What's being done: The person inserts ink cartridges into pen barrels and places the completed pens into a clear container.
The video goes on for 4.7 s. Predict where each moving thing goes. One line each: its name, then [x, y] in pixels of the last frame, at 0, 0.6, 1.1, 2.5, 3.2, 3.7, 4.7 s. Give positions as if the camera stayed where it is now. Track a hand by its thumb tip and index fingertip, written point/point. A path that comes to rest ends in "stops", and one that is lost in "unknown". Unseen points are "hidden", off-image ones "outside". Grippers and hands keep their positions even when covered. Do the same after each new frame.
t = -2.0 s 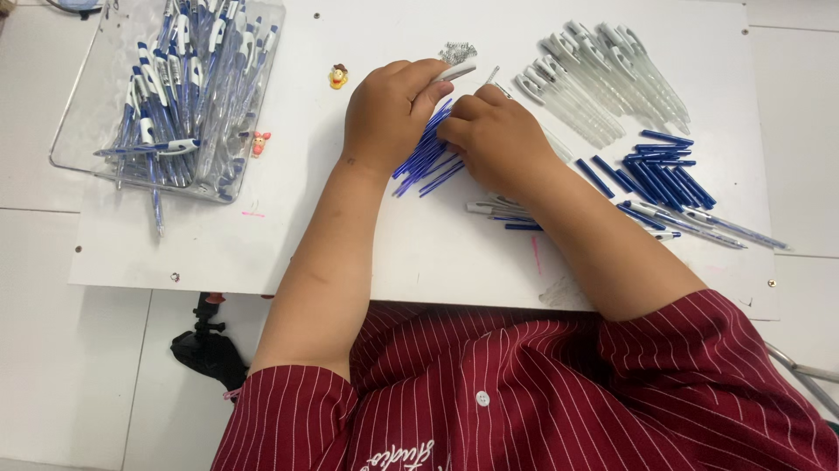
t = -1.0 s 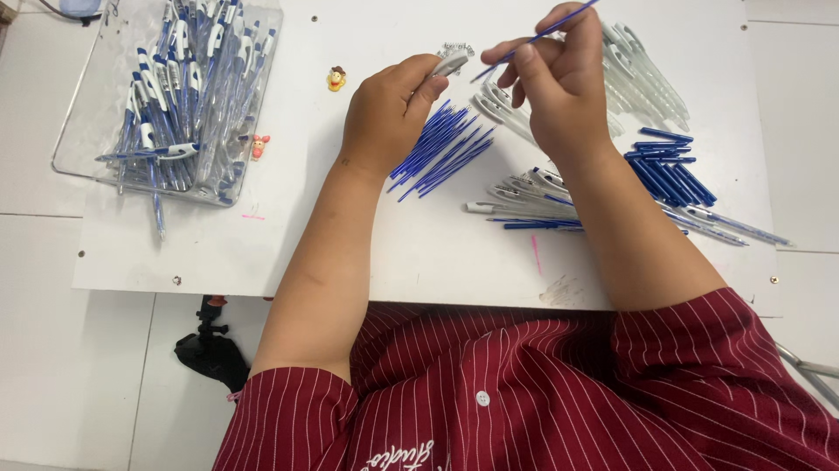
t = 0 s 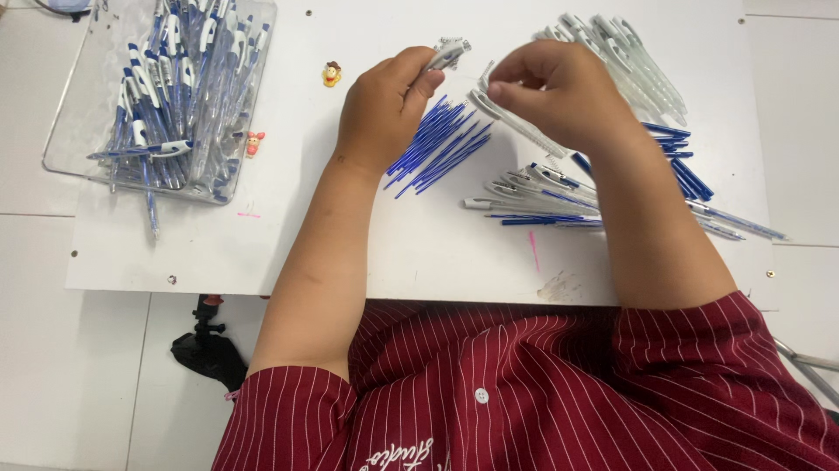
clear pen barrel with white clip: [437, 62] [442, 81] [447, 68] [465, 99] [477, 88] [473, 88] hidden
dark blue pen plunger: [585, 167] [593, 173] [549, 100] [510, 83] [525, 72] [521, 70] hidden
left hand: [436, 73]/[433, 76] [444, 87]/[436, 83] [446, 77]/[427, 97] [479, 116]/[481, 87] [461, 101]/[464, 105] [460, 100]/[462, 96] [237, 35]/[240, 32]
right hand: [491, 88]/[491, 85] [592, 166]/[595, 172] [559, 80]/[561, 77] [512, 79]/[509, 75] [535, 74]/[526, 66] [533, 68]/[521, 69] [601, 65]/[604, 70]

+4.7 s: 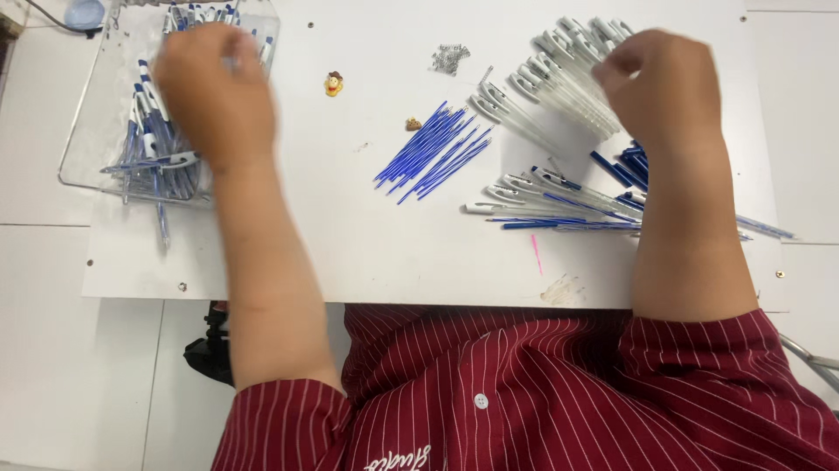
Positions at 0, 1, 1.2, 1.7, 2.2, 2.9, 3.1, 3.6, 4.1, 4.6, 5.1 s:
clear pen barrel with white clip: [510, 128] [449, 83] [435, 65] [440, 72] [441, 80] [453, 97] [456, 100] [458, 98] [441, 82] [443, 84] [453, 92]
thin blue ink cartridge: hidden hidden hidden hidden hidden hidden hidden [454, 170] [440, 172] [521, 66] [557, 43]
left hand: [241, 46]/[244, 43] [463, 88]/[473, 92] [437, 75]/[444, 69] [438, 87]/[436, 62] [439, 94]/[436, 75] [453, 105]/[465, 82] [453, 109]/[466, 86] [457, 106]/[468, 86] [438, 94]/[443, 73] [439, 90]/[451, 74] [450, 98]/[468, 86]
right hand: [603, 66]/[606, 72] [470, 123]/[461, 109] [505, 124]/[494, 103] [510, 84]/[502, 60] [496, 90]/[502, 99] [509, 81]/[503, 82] [500, 85]/[493, 91] [496, 87]/[493, 75] [471, 159]/[469, 157] [528, 73]/[524, 62] [551, 46]/[567, 36]

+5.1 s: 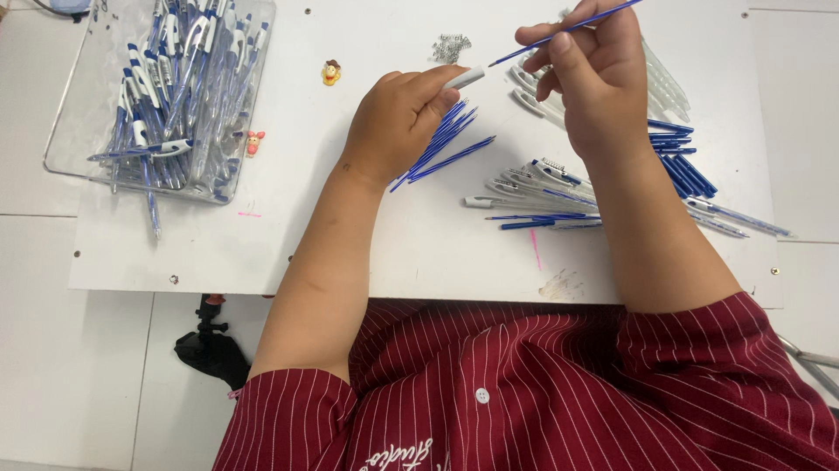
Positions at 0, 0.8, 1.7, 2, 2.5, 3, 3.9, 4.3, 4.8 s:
clear pen barrel with white clip: [454, 82] [449, 80] [451, 89] [455, 91] [458, 94] [451, 81] [468, 87] [472, 103] [472, 113]
thin blue ink cartridge: [564, 31] [479, 66] [481, 75] [485, 77] [490, 83] [480, 63] hidden hidden hidden
dark blue pen plunger: hidden hidden [603, 169] [579, 172] [571, 159] [537, 116] [538, 60] [521, 86] hidden
left hand: [452, 88]/[470, 76] [448, 85]/[457, 83] [450, 99]/[443, 99] [455, 103]/[432, 114] [455, 106]/[439, 114] [451, 89]/[431, 111] [461, 97]/[463, 111] [466, 115]/[471, 119] [470, 127]/[452, 143]
right hand: [556, 35]/[572, 26] [518, 172]/[519, 161] [612, 163]/[600, 148] [593, 175]/[592, 184] [593, 162]/[571, 160] [547, 117]/[543, 120] [562, 47]/[552, 48] [535, 76]/[523, 77] [515, 87]/[508, 92]

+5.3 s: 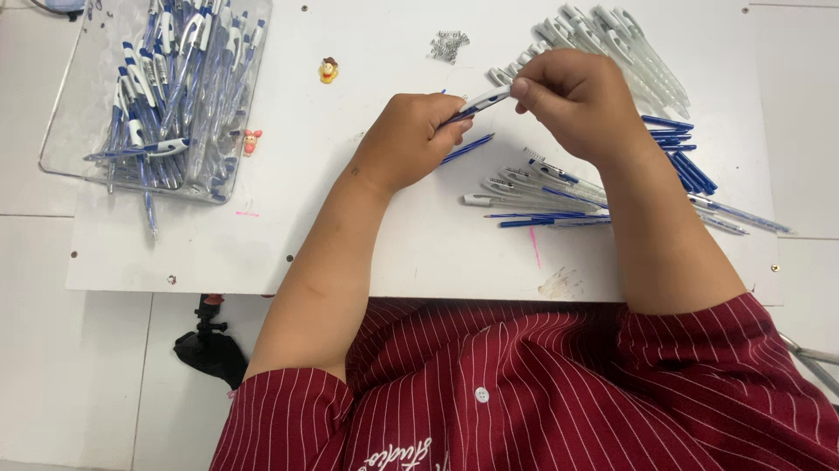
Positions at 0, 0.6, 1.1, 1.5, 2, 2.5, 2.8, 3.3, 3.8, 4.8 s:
clear pen barrel with white clip: [468, 110] [199, 2] [188, 48] hidden hidden hidden hidden hidden hidden hidden
clear pen barrel with white clip: [541, 101] [541, 101] [541, 101] [535, 101] [459, 50] [395, 49] [384, 51] [422, 89] [432, 96] [407, 68]
small metal spring: hidden hidden hidden hidden hidden hidden [447, 61] [476, 68] [479, 81] hidden
left hand: [464, 125]/[443, 140] [181, 20]/outside [170, 71]/[180, 79] [177, 38]/[183, 26] [454, 67]/[465, 82] [396, 65]/[403, 51] [391, 66]/[398, 57] [428, 97]/[445, 90] [438, 103]/[449, 105] [406, 79]/[414, 72]
right hand: [517, 86]/[517, 105] [629, 22]/[617, 33] [551, 98]/[559, 84] [547, 108]/[549, 114] [470, 116]/[471, 107] [440, 55]/[442, 49] [439, 63]/[438, 63] [487, 64]/[480, 64] [487, 77]/[487, 80] [467, 144]/[458, 147]

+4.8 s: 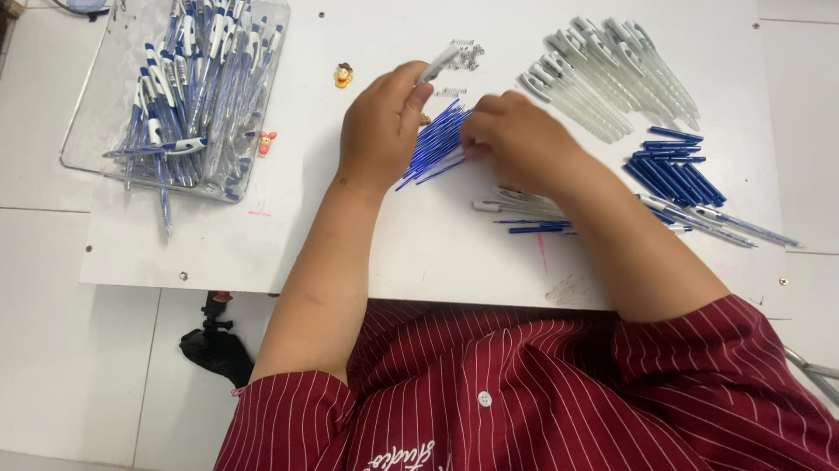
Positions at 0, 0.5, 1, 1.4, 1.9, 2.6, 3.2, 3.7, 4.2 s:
clear pen barrel with white clip: [433, 71] [449, 83] [461, 96] [444, 82] [455, 93] [455, 97] [457, 88] [475, 116] [479, 120]
thin blue ink cartridge: [446, 167] [553, 42] [534, 56] hidden hidden hidden hidden hidden hidden
dark blue pen plunger: hidden hidden hidden hidden hidden hidden [593, 137] [547, 85] [528, 95]
left hand: [422, 83]/[429, 77] [441, 96]/[454, 83] [454, 107]/[455, 117] [434, 97]/[440, 92] [444, 106]/[446, 104] [447, 110]/[442, 118] [448, 106]/[462, 112] [465, 129]/[480, 135] [470, 130]/[471, 145]
right hand: [478, 149]/[469, 152] [545, 48]/[555, 36] [503, 78]/[509, 64] [544, 159]/[546, 157] [610, 133]/[618, 133] [628, 166]/[616, 167] [584, 115]/[578, 108] [574, 72]/[592, 64] [545, 80]/[558, 84]

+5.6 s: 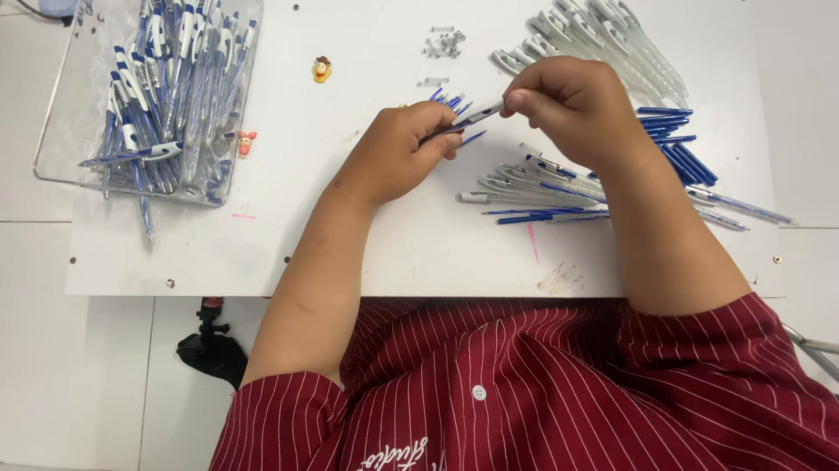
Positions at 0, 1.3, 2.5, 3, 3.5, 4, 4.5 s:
clear pen barrel with white clip: [459, 123] [430, 87] hidden hidden hidden hidden hidden
dark blue pen plunger: [506, 103] [471, 58] hidden hidden hidden hidden hidden
clear pen barrel with white clip: [543, 81] [543, 81] [543, 81] [528, 88] [351, 49] [401, 81] [426, 96]
small metal spring: [433, 82] [433, 82] [433, 82] [433, 82] [433, 82] [452, 86] [475, 90]
left hand: [452, 140]/[453, 148] [422, 102]/[429, 90] [416, 86]/[419, 67] [422, 91]/[428, 97] [367, 41]/[399, 34] [423, 87]/[415, 95] [437, 100]/[436, 113]
right hand: [516, 98]/[509, 109] [522, 71]/[515, 46] [560, 98]/[570, 91] [562, 107]/[572, 123] [452, 77]/[448, 59] [472, 77]/[467, 85] [497, 94]/[494, 101]

